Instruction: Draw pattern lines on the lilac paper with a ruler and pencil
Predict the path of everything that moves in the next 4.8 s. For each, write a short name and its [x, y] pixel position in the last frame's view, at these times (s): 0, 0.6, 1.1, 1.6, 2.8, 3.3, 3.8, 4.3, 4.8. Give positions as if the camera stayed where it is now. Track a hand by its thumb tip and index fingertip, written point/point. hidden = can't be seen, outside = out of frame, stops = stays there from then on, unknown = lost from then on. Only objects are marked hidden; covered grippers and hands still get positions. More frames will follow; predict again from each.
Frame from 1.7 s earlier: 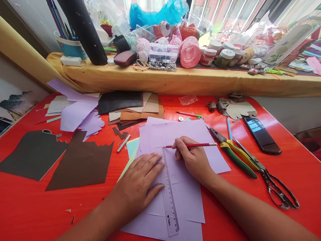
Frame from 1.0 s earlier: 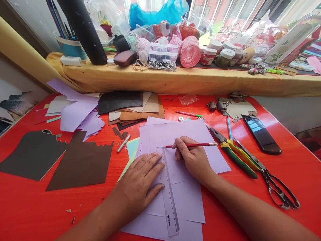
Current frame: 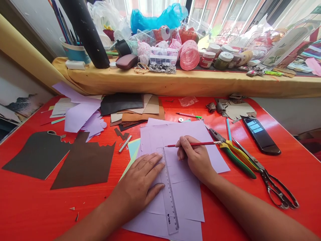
clear plastic ruler: [167, 189] [153, 189] [148, 191] stops
left hand: [160, 180]/[165, 164] [152, 178]/[152, 165] [147, 181]/[150, 165] [147, 184]/[151, 165] stops

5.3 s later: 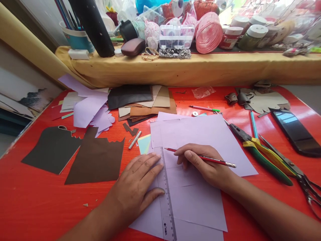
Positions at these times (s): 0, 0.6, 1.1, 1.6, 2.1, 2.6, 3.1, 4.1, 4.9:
clear plastic ruler: [164, 191] [163, 192] [163, 192] [164, 192] [163, 192] [164, 192] [164, 192] [183, 180] [173, 156]
red pencil with eraser tip: [200, 157] [195, 157] [195, 157] [195, 157] [195, 157] [195, 157] [194, 157] [213, 146] [212, 151]
left hand: [160, 185]/[163, 165] [160, 184]/[163, 165] [161, 185]/[163, 165] [161, 186]/[163, 165] [162, 186]/[163, 166] [161, 187]/[162, 165] [160, 186]/[162, 165] [169, 189]/[171, 170] [170, 184]/[164, 157]
right hand: [183, 150]/[175, 158] [179, 151]/[172, 159] [178, 151]/[172, 160] [178, 152]/[174, 161] [178, 152]/[174, 161] [178, 152]/[174, 161] [178, 153]/[174, 162] [199, 134]/[187, 142] [199, 139]/[186, 149]

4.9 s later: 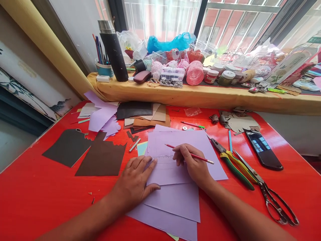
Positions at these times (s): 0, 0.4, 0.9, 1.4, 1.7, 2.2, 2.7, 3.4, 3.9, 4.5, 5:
red pencil with eraser tip: [189, 153] [190, 152] [189, 151] [190, 151] [190, 151] [190, 151] [190, 150] [191, 149] [187, 151] [189, 148] [193, 144]

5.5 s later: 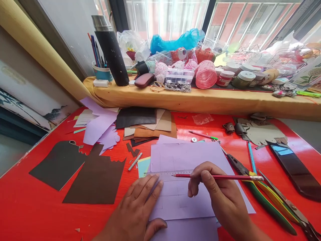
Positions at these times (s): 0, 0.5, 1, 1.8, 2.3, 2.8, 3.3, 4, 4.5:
red pencil with eraser tip: [217, 177] [204, 171] [199, 162] [185, 161] [184, 162] [192, 160] [196, 159] [200, 158] [207, 154]
right hand: [201, 168]/[191, 180] [190, 164]/[184, 174] [182, 156]/[179, 169] [173, 155]/[173, 170] [172, 156]/[172, 171] [178, 155]/[180, 171] [182, 154]/[182, 168] [187, 151]/[184, 164] [202, 143]/[196, 155]

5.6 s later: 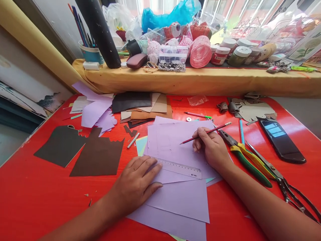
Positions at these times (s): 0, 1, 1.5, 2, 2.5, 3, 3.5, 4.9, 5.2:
clear plastic ruler: [175, 169] [176, 173] [166, 178] [169, 175] stops
left hand: [158, 181]/[161, 165] [164, 196]/[166, 166] [163, 172]/[166, 158] [165, 174]/[169, 156] [166, 177]/[171, 158] stops
right hand: [198, 126]/[194, 138] [198, 125]/[194, 137] [200, 125]/[194, 138] [196, 126]/[192, 138] [195, 126]/[192, 139] [195, 126]/[192, 140] [195, 126]/[191, 140] [194, 127]/[190, 141] [192, 129]/[187, 142]

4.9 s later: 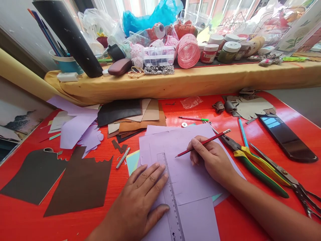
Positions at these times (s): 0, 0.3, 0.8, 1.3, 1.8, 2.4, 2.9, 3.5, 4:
red pencil with eraser tip: [203, 143] [201, 147] [196, 152] stops
right hand: [190, 137]/[188, 152] [189, 140]/[185, 154] [183, 147]/[178, 157] [182, 148]/[178, 159] [181, 149]/[178, 159] stops

